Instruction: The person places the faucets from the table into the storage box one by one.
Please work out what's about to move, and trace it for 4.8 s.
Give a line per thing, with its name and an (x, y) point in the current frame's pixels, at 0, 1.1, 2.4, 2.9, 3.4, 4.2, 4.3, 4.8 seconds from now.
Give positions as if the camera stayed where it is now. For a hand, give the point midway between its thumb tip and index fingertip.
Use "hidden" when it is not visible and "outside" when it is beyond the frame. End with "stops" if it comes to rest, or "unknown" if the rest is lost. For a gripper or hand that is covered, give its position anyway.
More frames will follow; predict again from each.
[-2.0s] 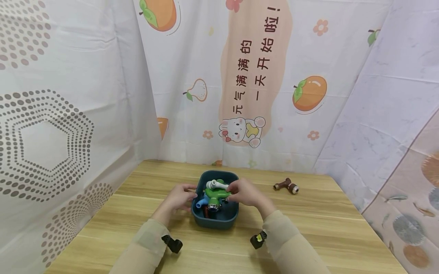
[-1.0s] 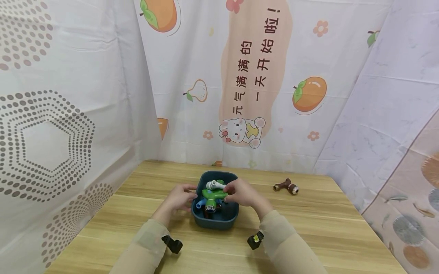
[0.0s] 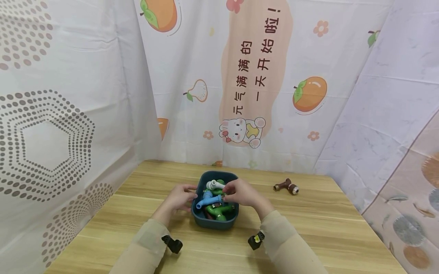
right hand: (221, 198) (228, 189) (250, 173) (260, 170) (271, 168) (283, 169) (284, 169) (289, 174)

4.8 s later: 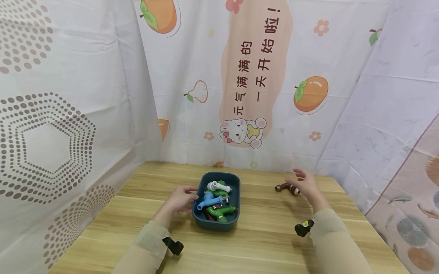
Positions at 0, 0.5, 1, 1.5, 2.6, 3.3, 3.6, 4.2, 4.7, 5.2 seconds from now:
right hand: (290, 175) (293, 182) (294, 186) (294, 188) (295, 190) stops

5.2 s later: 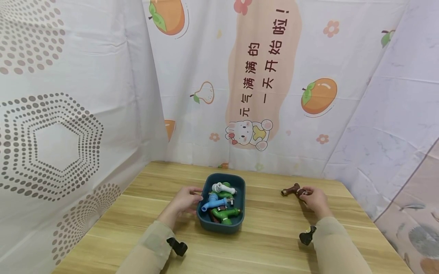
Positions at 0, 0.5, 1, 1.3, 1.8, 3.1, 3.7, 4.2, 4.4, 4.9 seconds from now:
brown plastic faucet: (294, 190) (294, 188) (294, 185) (293, 184) (292, 181) (286, 175) (282, 173) (278, 172) (276, 172) (271, 173)
right hand: (304, 194) (303, 193) (300, 190) (299, 190) (302, 186) (294, 179) (289, 177) (285, 177) (283, 177) (278, 177)

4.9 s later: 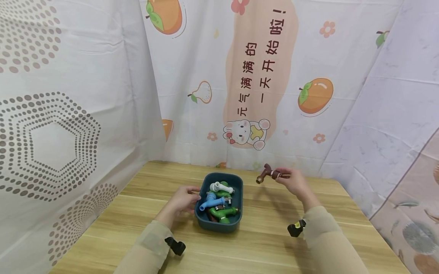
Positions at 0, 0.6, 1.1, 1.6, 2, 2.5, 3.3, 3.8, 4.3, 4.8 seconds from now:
brown plastic faucet: (269, 172) (263, 172) (258, 173) (254, 173) (251, 174) (247, 176) (241, 179) (237, 180) (234, 181) (231, 184)
right hand: (275, 175) (270, 175) (264, 177) (261, 177) (257, 178) (253, 179) (247, 182) (243, 184) (239, 185) (235, 187)

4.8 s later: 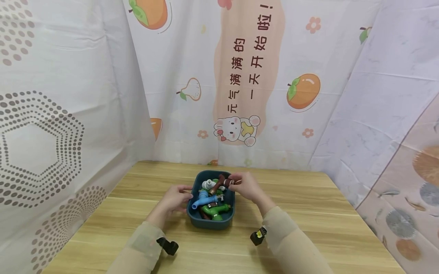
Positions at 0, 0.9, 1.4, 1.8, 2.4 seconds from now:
brown plastic faucet: (222, 181) (223, 192) stops
left hand: (190, 194) (190, 194) (190, 194) (188, 189) (189, 180)
right hand: (227, 184) (226, 186) (228, 184) (232, 181) (246, 176)

